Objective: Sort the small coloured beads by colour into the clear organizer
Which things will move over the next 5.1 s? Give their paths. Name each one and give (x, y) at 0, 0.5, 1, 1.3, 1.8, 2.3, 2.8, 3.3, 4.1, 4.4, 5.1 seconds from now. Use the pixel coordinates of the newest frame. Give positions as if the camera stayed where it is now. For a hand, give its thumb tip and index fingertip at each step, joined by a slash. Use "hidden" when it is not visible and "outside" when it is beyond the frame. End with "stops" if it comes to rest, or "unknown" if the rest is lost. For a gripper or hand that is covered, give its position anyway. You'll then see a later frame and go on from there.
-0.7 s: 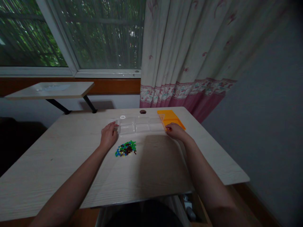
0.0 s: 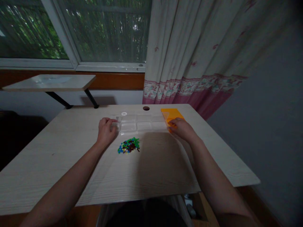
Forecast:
pile of small coloured beads: (129, 146) (129, 146) (131, 145) (135, 143) (136, 143) (137, 143) (138, 143) stops
left hand: (114, 126)/(116, 121) (120, 148)/(118, 143) (130, 149)/(125, 147) (131, 147)/(128, 146) (130, 145)/(131, 138) (129, 157)/(133, 137) (130, 145)/(131, 135) (132, 139)/(135, 139) (133, 139)/(138, 135) (134, 139)/(139, 135) (142, 133)/(144, 131)
right hand: (169, 127)/(168, 124) (133, 153)/(130, 139) (135, 153)/(130, 141) (141, 149)/(136, 141) (143, 148)/(140, 138) (147, 148)/(142, 137) (147, 147)/(143, 135) (144, 149)/(141, 137) (147, 141)/(145, 140) (146, 141)/(144, 141) (143, 130)/(142, 130)

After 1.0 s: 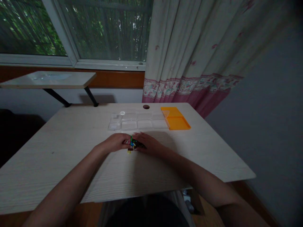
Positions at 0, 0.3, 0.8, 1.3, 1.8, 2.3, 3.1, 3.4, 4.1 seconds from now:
pile of small coloured beads: (133, 143) (136, 140) (138, 141) (139, 141) (141, 141) (141, 141) stops
left hand: (131, 147)/(126, 146) (133, 145)/(129, 145) (131, 143)/(132, 137) (130, 155)/(134, 135) (132, 143)/(131, 133) (132, 137)/(136, 137) (134, 137)/(139, 134) (135, 137)/(139, 134) (143, 131)/(145, 129)
right hand: (136, 151)/(131, 139) (142, 147)/(137, 139) (144, 146)/(140, 136) (148, 146)/(143, 135) (148, 145)/(144, 134) (145, 147)/(141, 135) (148, 139)/(145, 138) (147, 139)/(145, 139) (144, 128)/(142, 128)

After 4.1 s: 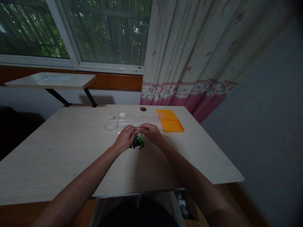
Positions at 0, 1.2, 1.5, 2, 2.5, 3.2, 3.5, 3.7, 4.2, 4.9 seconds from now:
small green bead: (137, 129) (127, 126) (126, 125) (126, 127) (128, 127) hidden hidden hidden hidden hidden
small green bead: hidden hidden hidden (133, 134) (138, 130) (137, 131) (137, 131) (133, 129) (125, 125) (125, 127)
left hand: (137, 132)/(140, 131) (125, 125)/(124, 127) (124, 124)/(123, 126) (125, 125)/(123, 127) (126, 126)/(124, 128) (137, 133)/(137, 129) (136, 133)/(136, 132) (133, 130)/(131, 130) (124, 125)/(122, 126) (123, 126)/(123, 127)
right hand: (139, 129)/(138, 129) (131, 141)/(132, 137) (129, 142)/(130, 138) (133, 135)/(133, 135) (140, 129)/(139, 130) (139, 128)/(139, 131) (138, 129)/(138, 133) (140, 129)/(139, 132) (144, 137)/(141, 136) (142, 136)/(141, 137)

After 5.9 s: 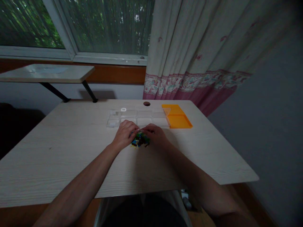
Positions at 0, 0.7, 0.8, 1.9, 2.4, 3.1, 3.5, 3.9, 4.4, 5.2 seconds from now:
small green bead: (140, 130) (128, 120) (128, 121) (128, 122) hidden hidden hidden hidden hidden hidden
small green bead: hidden hidden hidden (143, 131) (142, 130) (141, 129) (130, 121) stops
left hand: (139, 130)/(138, 131) (125, 119)/(125, 122) (126, 119)/(125, 122) (126, 121)/(126, 120) (136, 127)/(140, 124) (138, 129)/(138, 128) (128, 121)/(128, 122) stops
right hand: (142, 130)/(141, 132) (148, 140)/(145, 139) (147, 140)/(145, 139) (146, 131)/(145, 133) (143, 130)/(142, 133) (144, 131)/(142, 132) (147, 135)/(146, 135) (151, 140)/(147, 138) (149, 139)/(145, 140) (147, 139)/(145, 140)

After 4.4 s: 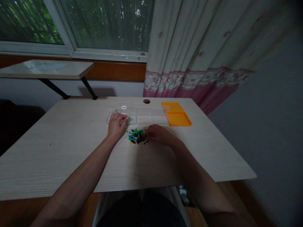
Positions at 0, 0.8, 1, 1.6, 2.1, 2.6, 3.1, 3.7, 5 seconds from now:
small green bead: hidden hidden hidden hidden (143, 129) (144, 128) (143, 124) (142, 125) (128, 119)
left hand: (127, 118)/(127, 119) (127, 118)/(127, 119) (127, 118)/(127, 119) (127, 118)/(127, 119) (127, 118)/(126, 120) (126, 118)/(125, 119) (133, 121)/(135, 118) (140, 126)/(142, 126) (127, 116)/(127, 120)
right hand: (148, 137)/(145, 137) (146, 137)/(145, 137) (146, 137)/(144, 137) (147, 130)/(145, 131) (145, 129)/(144, 129) (145, 128)/(144, 129) (145, 124)/(144, 125) (143, 124)/(142, 125) (138, 133)/(136, 132)

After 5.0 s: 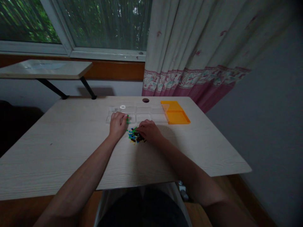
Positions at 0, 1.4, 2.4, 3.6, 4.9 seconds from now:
small green bead: hidden (138, 127) (140, 122) (132, 117) (125, 117)
left hand: (126, 116)/(127, 119) (125, 116)/(125, 118) (132, 120)/(135, 118) (129, 118)/(130, 119) (123, 117)/(123, 116)
right hand: (138, 132)/(135, 131) (139, 126)/(139, 127) (143, 122)/(141, 123) (144, 131)/(141, 129) (144, 126)/(143, 126)

